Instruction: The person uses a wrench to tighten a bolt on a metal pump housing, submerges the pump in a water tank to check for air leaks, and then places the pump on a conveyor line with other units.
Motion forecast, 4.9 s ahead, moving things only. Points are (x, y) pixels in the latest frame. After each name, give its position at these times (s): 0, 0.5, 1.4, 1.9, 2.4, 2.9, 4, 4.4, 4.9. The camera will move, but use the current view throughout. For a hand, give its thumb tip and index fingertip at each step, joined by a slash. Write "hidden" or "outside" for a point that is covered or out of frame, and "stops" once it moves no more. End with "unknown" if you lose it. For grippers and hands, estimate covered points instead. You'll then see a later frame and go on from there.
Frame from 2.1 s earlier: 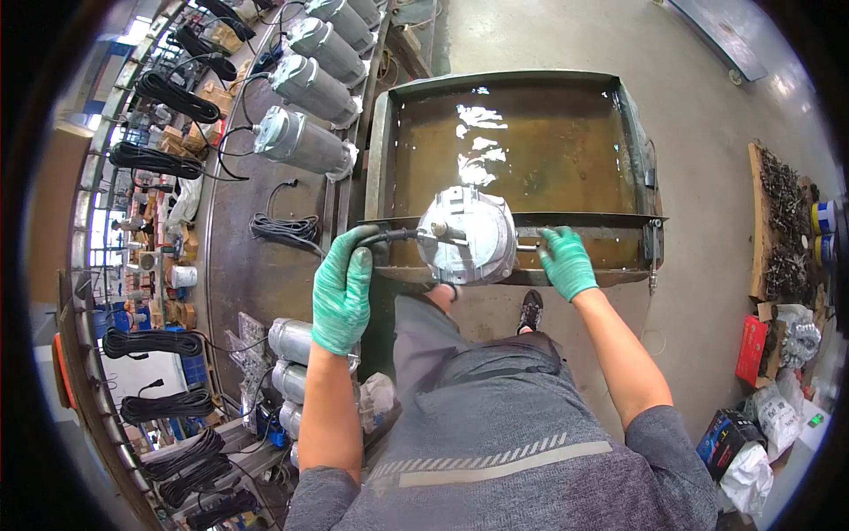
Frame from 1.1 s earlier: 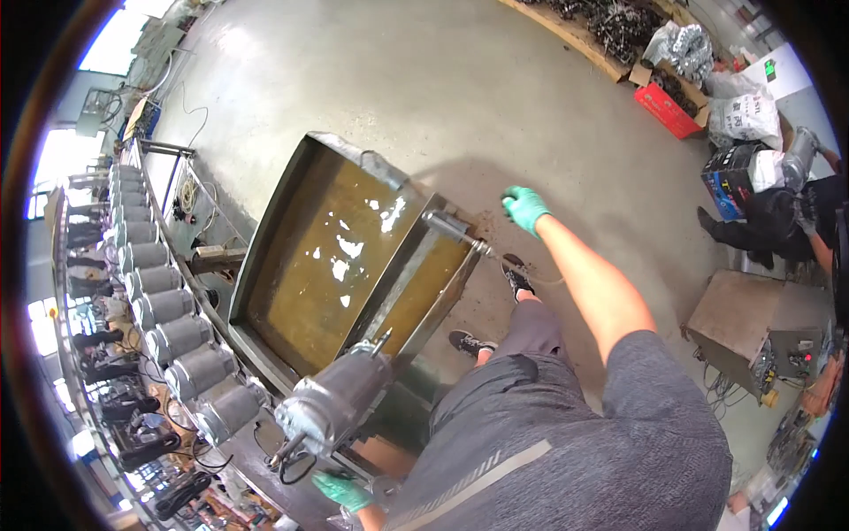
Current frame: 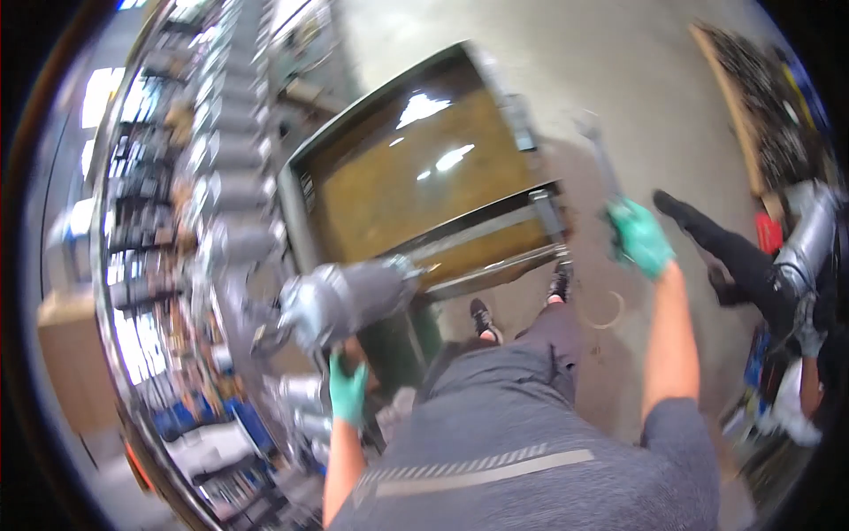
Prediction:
silver metal pump: (348, 300) (319, 309) (321, 308) (325, 307) (333, 300) (329, 304) stops
steel wrench: (604, 166) (355, 362) (324, 369) (311, 355) (311, 356) (308, 353) (342, 381) (344, 349) (359, 336)
left hand: (364, 367)/(341, 349) (339, 358)/(287, 277) (295, 310)/(322, 278) (307, 307)/(315, 277) (303, 290)/(322, 276) (308, 318)/(327, 276) (284, 294)/(326, 271) (366, 357)/(311, 283) (362, 356)/(307, 281)
right hand: (610, 204)/(602, 219) (375, 394)/(394, 396) (331, 400)/(347, 399) (313, 374)/(319, 382) (320, 383)/(331, 398) (311, 373)/(318, 391) (347, 415)/(367, 418) (348, 381)/(373, 369) (356, 352)/(383, 335)

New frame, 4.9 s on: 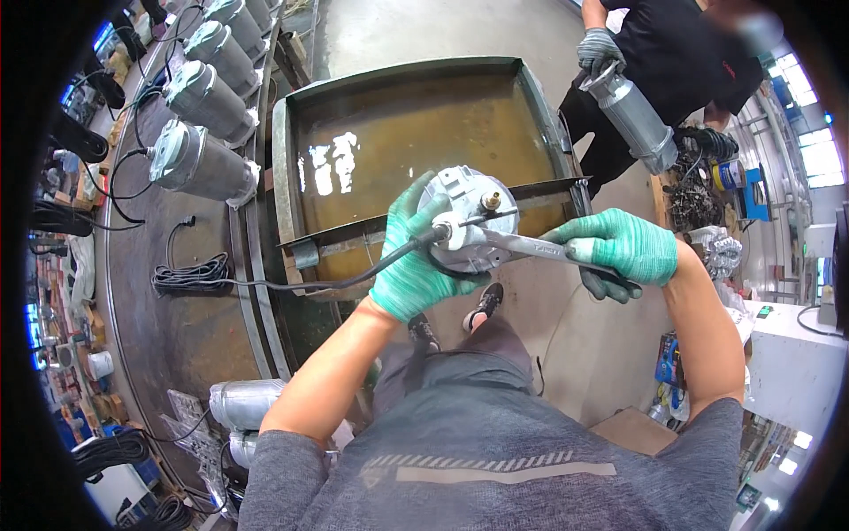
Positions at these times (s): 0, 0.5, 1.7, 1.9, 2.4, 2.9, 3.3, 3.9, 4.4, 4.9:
silver metal pump: (468, 220) (476, 225) (477, 224) (476, 224) (490, 224) (492, 224) (489, 226) (448, 241) (472, 237) (400, 235)
steel wrench: (531, 247) (527, 268) (499, 286) (507, 290) (534, 267) (535, 259) (523, 268) (606, 252) (590, 196) (555, 176)
left hand: (492, 287)/(448, 176) (497, 288)/(456, 196) (486, 296)/(454, 199) (481, 275)/(446, 180) (505, 276)/(481, 194) (489, 276)/(457, 177) (479, 287)/(451, 187) (418, 297)/(383, 222) (419, 235)/(403, 208) (359, 263)/(360, 225)
right hand: (572, 247)/(550, 249) (558, 273)/(553, 303) (532, 311)/(514, 330) (545, 319)/(520, 329) (558, 306)/(544, 316) (542, 315)/(549, 304) (540, 321)/(544, 308) (613, 285)/(606, 291) (596, 211)/(590, 220) (561, 185)/(556, 190)

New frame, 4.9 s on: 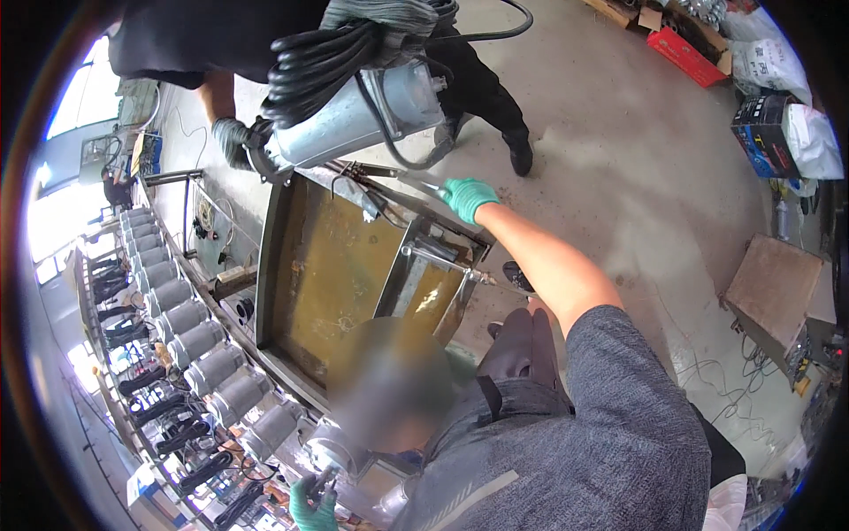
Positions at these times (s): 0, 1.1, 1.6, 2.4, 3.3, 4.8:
silver metal pump: (338, 445) (300, 502) (322, 493) (328, 485) (323, 488) (321, 486)
T-handle fitting with brass tip: hidden hidden (361, 437) (369, 432) (360, 442) (337, 444)
slim metal plug fitting: hidden hidden (380, 361) (378, 363) (381, 359) (373, 377)
left hand: (323, 491)/(311, 478) (327, 479)/(312, 475) (360, 424)/(369, 423) (364, 412)/(374, 406) (362, 422)/(369, 413) (393, 425)/(402, 424)
right hand: (438, 192)/(447, 190) (401, 352)/(402, 342) (373, 368)/(376, 355) (376, 377)/(361, 356) (371, 364)/(362, 355) (369, 379)/(363, 380)

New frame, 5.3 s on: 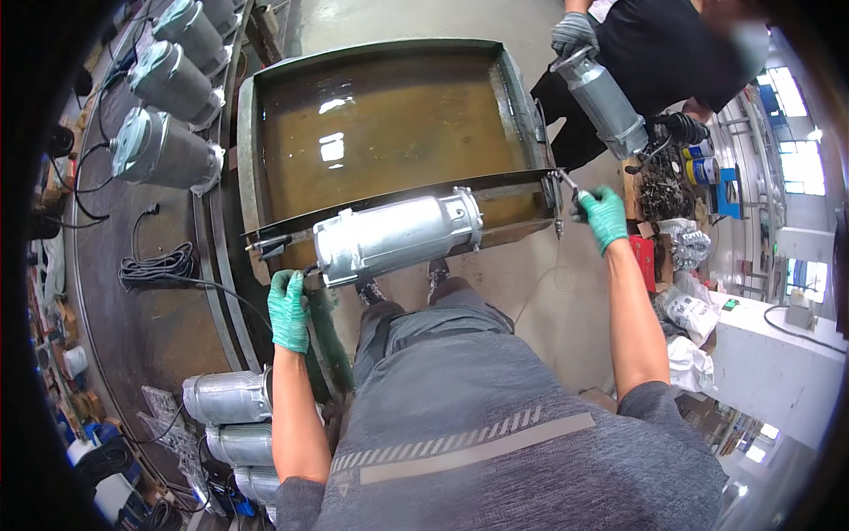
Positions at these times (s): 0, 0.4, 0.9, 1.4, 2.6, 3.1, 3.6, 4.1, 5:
silver metal pump: (395, 236) (424, 215) (355, 214) (96, 347) (113, 340) stops
coiled black power cable: (679, 130) (679, 130) (679, 130) (679, 130) (679, 130) (361, 184) (187, 302) (190, 254) (191, 261)
slim metal plug fitting: (570, 183) (550, 195) hidden hidden hidden hidden hidden hidden (493, 194)
left hand: (300, 274)/(299, 277) (311, 254)/(300, 245) (186, 259)/(164, 225) unknown
right hand: (578, 192)/(580, 195) (551, 206)/(561, 206) (422, 226)/(414, 230) (171, 320)/(168, 307) (471, 391)/(426, 368) (522, 344)/(494, 333) (491, 317)/(471, 305) (462, 310)/(446, 302) (541, 272)/(533, 267)

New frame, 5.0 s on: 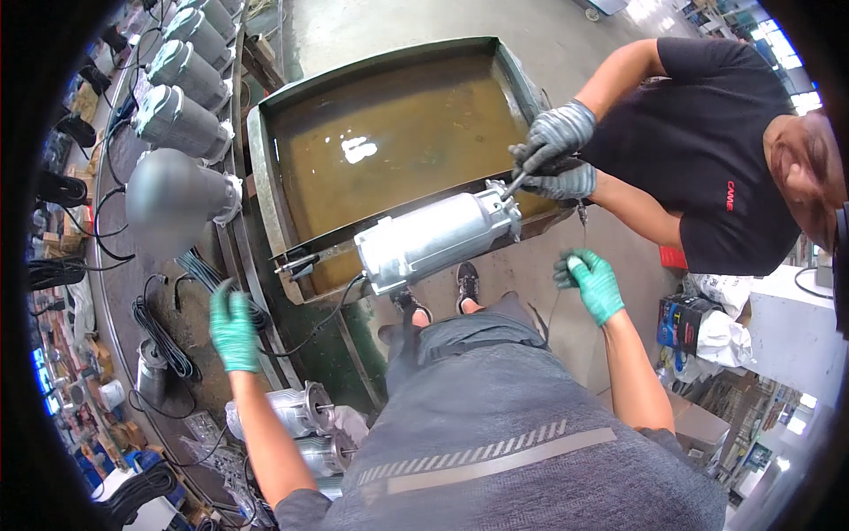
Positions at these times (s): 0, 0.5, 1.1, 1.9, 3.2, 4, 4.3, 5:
silver metal pump: (151, 372) (151, 372) (151, 372) (151, 372) (178, 371) (221, 362) (201, 376) (182, 497)
coiled black power cable: (163, 339) (163, 339) (163, 339) (163, 339) (163, 339) (162, 328) (162, 324) (152, 405)
left hand: (239, 295)/(232, 282) (390, 273)/(352, 253) (385, 269)/(347, 246) (304, 271)/(292, 261) (193, 351)/(187, 356) (189, 424)/(196, 414) (171, 447)/(181, 441) unknown
right hand: (569, 263)/(561, 259) (550, 240)/(550, 226) (514, 251)/(510, 238) (529, 251)/(528, 234) (568, 312)/(567, 310) (223, 316)/(201, 302) (224, 306)/(203, 301) (258, 392)/(228, 353)

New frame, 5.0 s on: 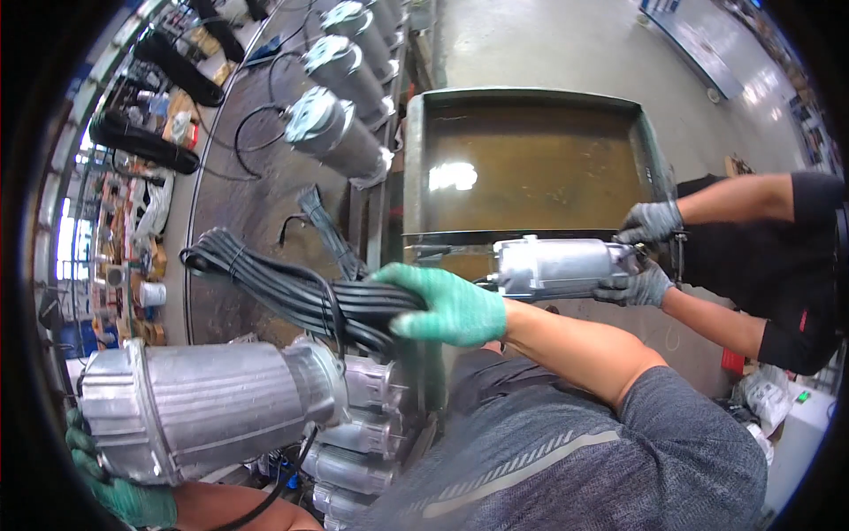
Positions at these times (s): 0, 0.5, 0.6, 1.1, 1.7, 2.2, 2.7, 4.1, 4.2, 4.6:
silver metal pump: (212, 405) (267, 415) (365, 341) (796, 249) (737, 234) (780, 228) (768, 256) hidden hidden hidden
coiled black power cable: (305, 292) (600, 344) (652, 310) (760, 261) (778, 253) (778, 253) (778, 253) hidden hidden hidden
left hand: (114, 401)/(114, 379) (110, 451)/(118, 393) unknown
right hand: (394, 333)/(368, 289) (640, 388)/(621, 331) (671, 381)/(663, 324) (745, 333)/(736, 294) (691, 302)/(695, 280) (675, 287)/(678, 274) (615, 242)/(621, 238) (639, 242)/(645, 232) (631, 243)/(636, 230) (623, 248)/(632, 235)

